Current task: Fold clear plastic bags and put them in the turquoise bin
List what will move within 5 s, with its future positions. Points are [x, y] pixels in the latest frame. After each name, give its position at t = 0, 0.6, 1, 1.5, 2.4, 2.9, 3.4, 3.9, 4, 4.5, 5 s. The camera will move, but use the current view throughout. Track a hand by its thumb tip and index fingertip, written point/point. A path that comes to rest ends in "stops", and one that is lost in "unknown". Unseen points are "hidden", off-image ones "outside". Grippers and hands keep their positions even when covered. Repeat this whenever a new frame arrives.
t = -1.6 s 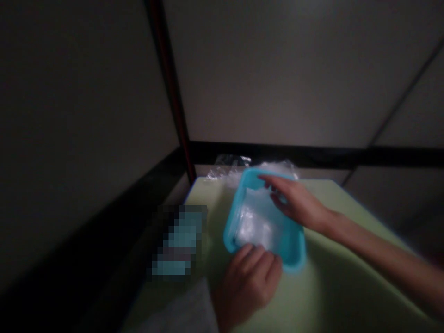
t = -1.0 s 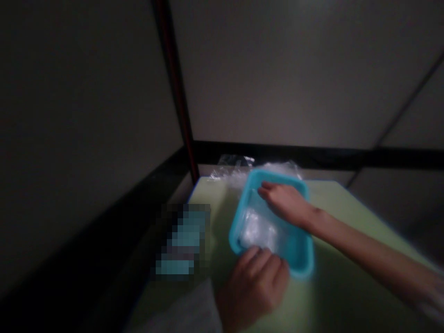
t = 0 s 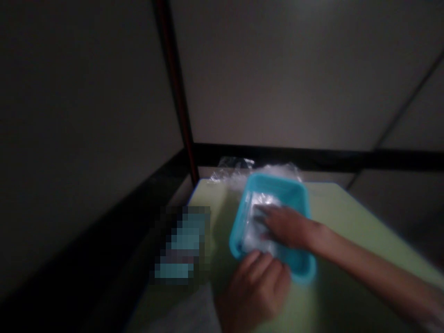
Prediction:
turquoise plastic bin: [273, 228] [273, 228] [273, 228] [273, 228] [271, 225] [243, 203] [237, 201] [232, 198] [232, 199] [233, 197] [230, 194]
small folded clear plastic bag: [263, 219] [262, 220] [262, 220] [263, 218] [264, 218] [242, 201] [236, 199] [231, 197] [232, 198] [231, 195] [230, 190]
large clear plastic bag: [232, 171] [232, 171] [232, 171] [232, 171] [232, 171] [232, 171] [232, 171] [236, 160] [235, 161] [264, 159] [327, 219]
left hand: [282, 275]/[284, 280] [281, 273]/[284, 278] [282, 274]/[283, 279] [282, 274]/[284, 278] [280, 267]/[283, 265] [250, 230]/[257, 227] [240, 225]/[252, 221] [237, 223]/[250, 216] [238, 224]/[251, 216] [238, 222]/[249, 216] [236, 213]/[245, 203]
right hand: [264, 235]/[255, 221] [264, 233]/[263, 222] [263, 233]/[260, 221] [269, 227]/[273, 223] [278, 227]/[284, 223] [301, 210]/[298, 212] [286, 206]/[282, 207] [251, 164]/[245, 169] [245, 168]/[243, 169] [283, 159]/[276, 162] [311, 208]/[302, 205]

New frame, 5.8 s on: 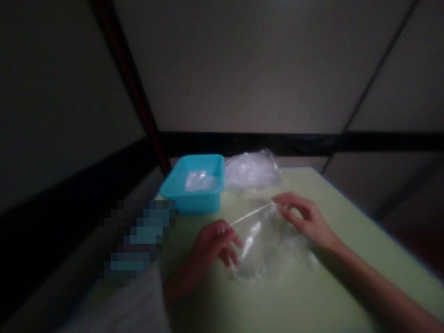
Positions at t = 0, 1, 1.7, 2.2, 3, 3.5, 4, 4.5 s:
large clear plastic bag: [267, 242] [272, 262] [273, 258] [272, 260] [261, 271] [258, 263] stops
left hand: [237, 232]/[236, 245] [243, 244]/[238, 254] [240, 262]/[248, 244] [239, 276]/[253, 268] [245, 278]/[259, 246] [243, 277]/[253, 241] [244, 271]/[247, 235] [237, 262]/[240, 230]
right hand: [281, 210]/[276, 208] [272, 238]/[274, 242] [280, 223]/[281, 219] [276, 223]/[275, 221] [283, 218]/[277, 201] [279, 226]/[265, 205] [262, 274]/[247, 230] [279, 217]/[274, 199]

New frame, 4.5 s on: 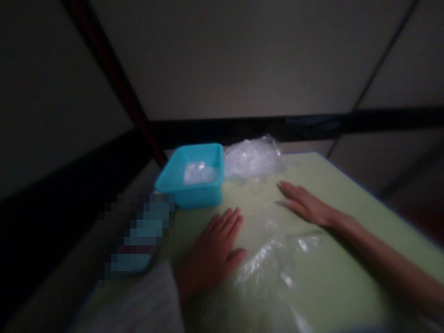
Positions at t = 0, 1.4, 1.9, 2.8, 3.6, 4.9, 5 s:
large clear plastic bag: [267, 257] [262, 252] [261, 252] [260, 250] [261, 243] stops
left hand: [242, 253]/[244, 220] [246, 259]/[251, 224] [247, 259]/[251, 224] [249, 259]/[252, 226] [247, 260]/[250, 225] [249, 254]/[252, 216] [247, 250]/[253, 212]
right hand: [283, 205]/[277, 187] [285, 229]/[280, 220] [284, 243]/[285, 249] [269, 256]/[276, 260] [312, 205]/[309, 211] [276, 208]/[270, 185] [269, 213]/[261, 189]

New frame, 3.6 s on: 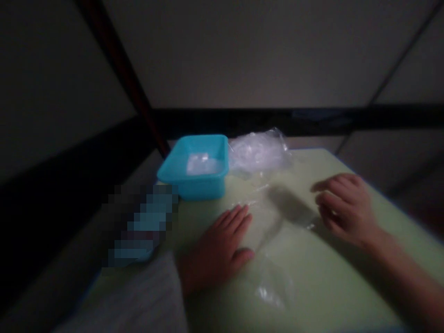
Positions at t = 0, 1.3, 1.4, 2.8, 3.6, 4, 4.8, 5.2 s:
left hand: [250, 255]/[254, 219] [251, 249]/[255, 211] [250, 245]/[257, 207] [240, 217]/[237, 193] [247, 229]/[247, 202] unknown
right hand: [321, 203]/[317, 209] [281, 204]/[275, 180] [274, 209]/[266, 184] [273, 206]/[266, 183] [264, 210]/[258, 188] [278, 219]/[268, 189] [282, 234]/[272, 198] [282, 257]/[266, 206]

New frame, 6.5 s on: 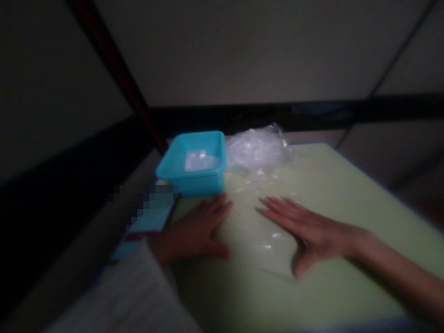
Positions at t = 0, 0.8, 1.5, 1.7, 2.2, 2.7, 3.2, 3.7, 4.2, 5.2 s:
left hand: [230, 259]/[232, 205] [273, 269]/[277, 231] [260, 259]/[258, 216] [254, 238]/[250, 205] [246, 237]/[247, 205] [238, 238]/[243, 206] [237, 240]/[245, 208] [242, 247]/[250, 211] [242, 246]/[251, 210] [248, 241]/[254, 209]
right hand: [295, 280]/[264, 212] [282, 253]/[262, 207] unknown

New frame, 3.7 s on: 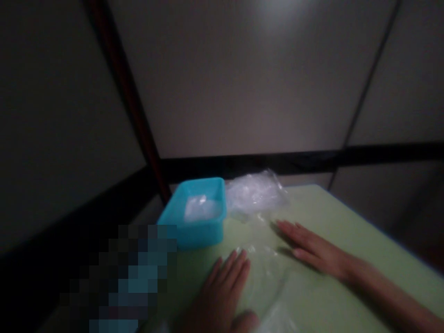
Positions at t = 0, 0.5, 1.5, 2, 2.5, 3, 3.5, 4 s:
large clear plastic bag: [267, 285] [267, 283] [270, 283] [266, 282] [270, 290] [269, 293] [270, 299] [276, 301]
left hand: [245, 320]/[253, 265] [245, 318]/[253, 264] [252, 309]/[256, 262] [243, 303]/[248, 258] [250, 306]/[253, 259] [248, 306]/[250, 258] [261, 314]/[262, 266] outside/[272, 276]
right hand: [292, 258]/[279, 227] [283, 256]/[272, 227] [274, 246]/[267, 225] [282, 262]/[269, 229] [287, 275]/[273, 236] [288, 269]/[274, 233] outside/[266, 264] outside/[267, 262]

